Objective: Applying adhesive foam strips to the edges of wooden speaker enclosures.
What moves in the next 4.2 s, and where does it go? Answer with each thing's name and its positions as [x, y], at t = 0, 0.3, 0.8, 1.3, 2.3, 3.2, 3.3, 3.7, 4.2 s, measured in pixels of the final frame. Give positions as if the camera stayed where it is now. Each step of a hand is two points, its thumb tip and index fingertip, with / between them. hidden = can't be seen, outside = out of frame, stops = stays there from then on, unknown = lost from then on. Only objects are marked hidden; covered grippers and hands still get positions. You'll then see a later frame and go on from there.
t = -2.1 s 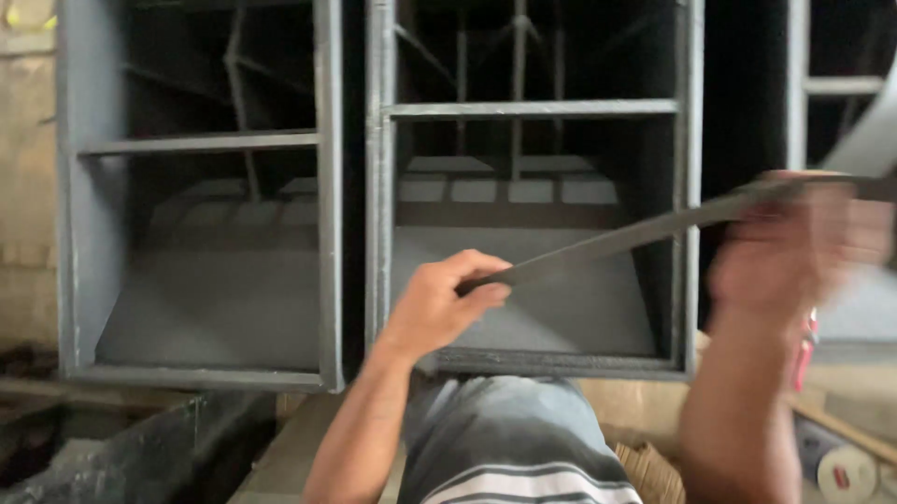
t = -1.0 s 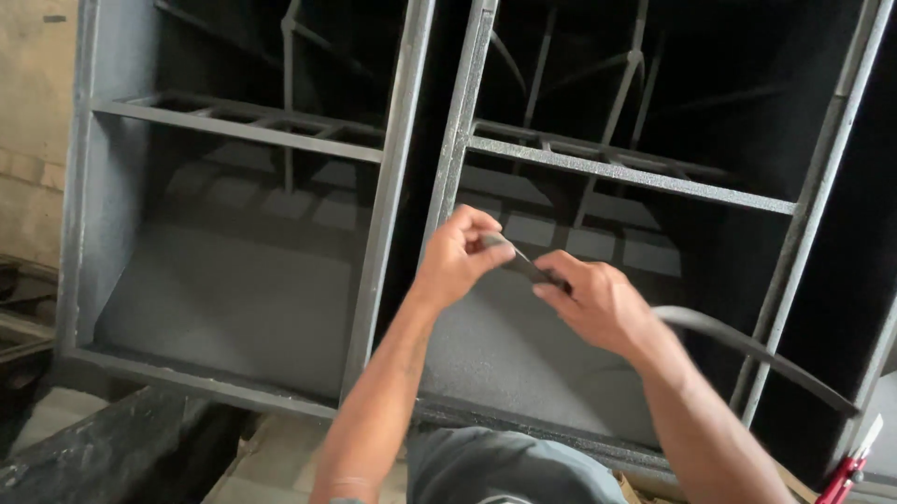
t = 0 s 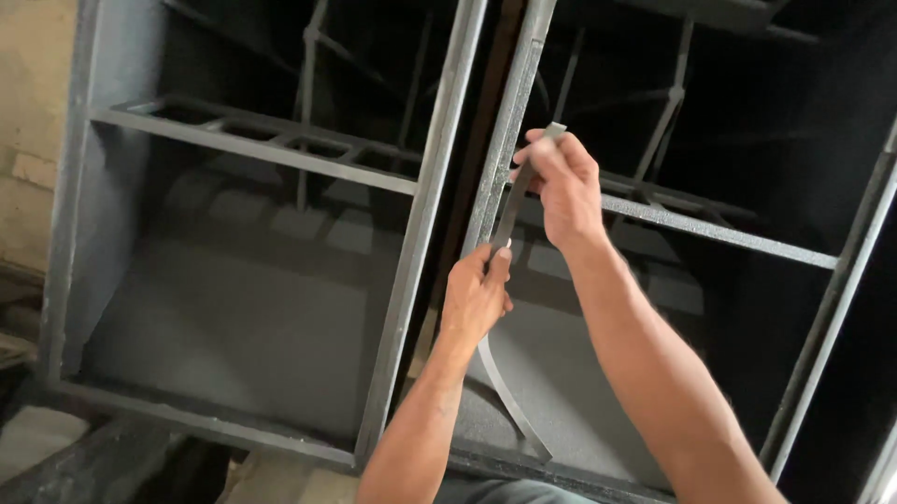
dark gray foam strip: [486, 297] [496, 246] [509, 206] [513, 199] [512, 201] [496, 229] [494, 236] [482, 239] [489, 220]
left hand: [504, 252]/[506, 274] [516, 198]/[506, 180] [522, 52]/[525, 29] [513, 48]/[535, 29] [523, 56]/[541, 34] [502, 252]/[489, 230] [490, 301]/[494, 285] [445, 388]/[455, 391] [442, 393]/[454, 398]
right hand: [555, 141]/[534, 140] [538, 97]/[542, 93] [537, 66]/[540, 66] [535, 63]/[536, 63] [535, 56]/[534, 58] [509, 189]/[518, 166] [510, 192]/[524, 164] [525, 103]/[543, 85] [539, 60]/[543, 63]

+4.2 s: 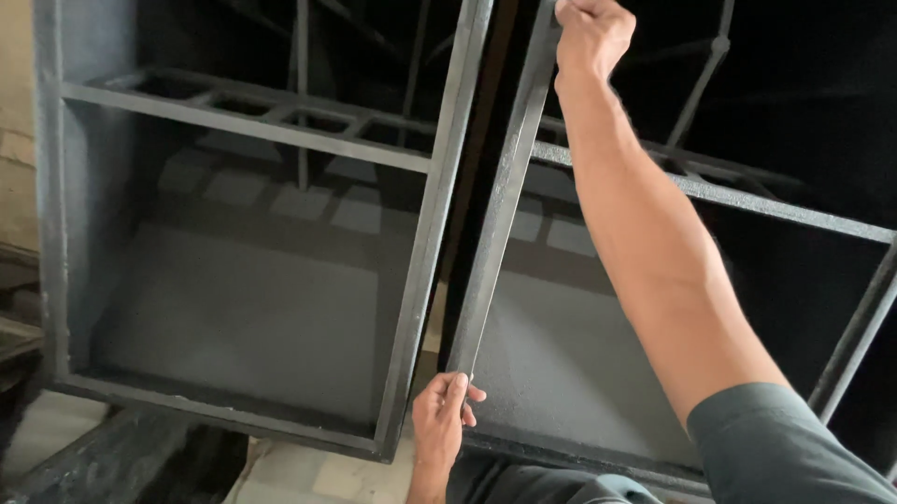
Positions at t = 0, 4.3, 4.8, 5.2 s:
dark gray foam strip: [506, 193] [485, 292] [478, 310] [479, 315]
left hand: [460, 377]/[472, 381] [451, 425]/[455, 442] stops

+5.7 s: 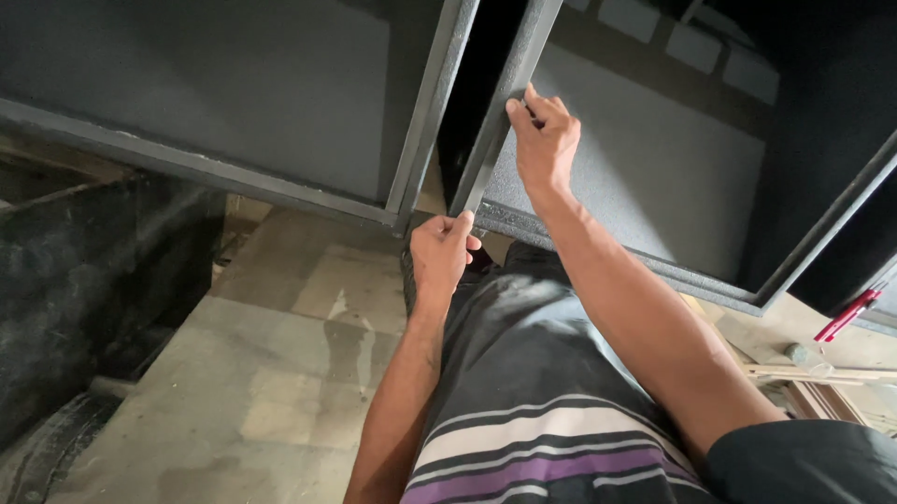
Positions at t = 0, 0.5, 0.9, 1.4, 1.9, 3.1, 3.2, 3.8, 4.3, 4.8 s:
dark gray foam strip: [517, 77] [518, 85] [517, 88] [517, 92] [517, 91] [518, 78] [518, 74] [523, 90] [521, 102] [512, 99]
red utility knife: [848, 315] [848, 315] [848, 315] [848, 315] [848, 315] [848, 315] [848, 315] [852, 303] [805, 212] [556, 230]
right hand: [512, 102]/[518, 99] [491, 160]/[502, 140] [487, 168]/[498, 143] [485, 176]/[499, 144] [476, 202]/[503, 147] [534, 211]/[563, 165] [626, 220]/[653, 181] [845, 299]/[863, 298] [772, 234]/[774, 219] [567, 240]/[554, 213]

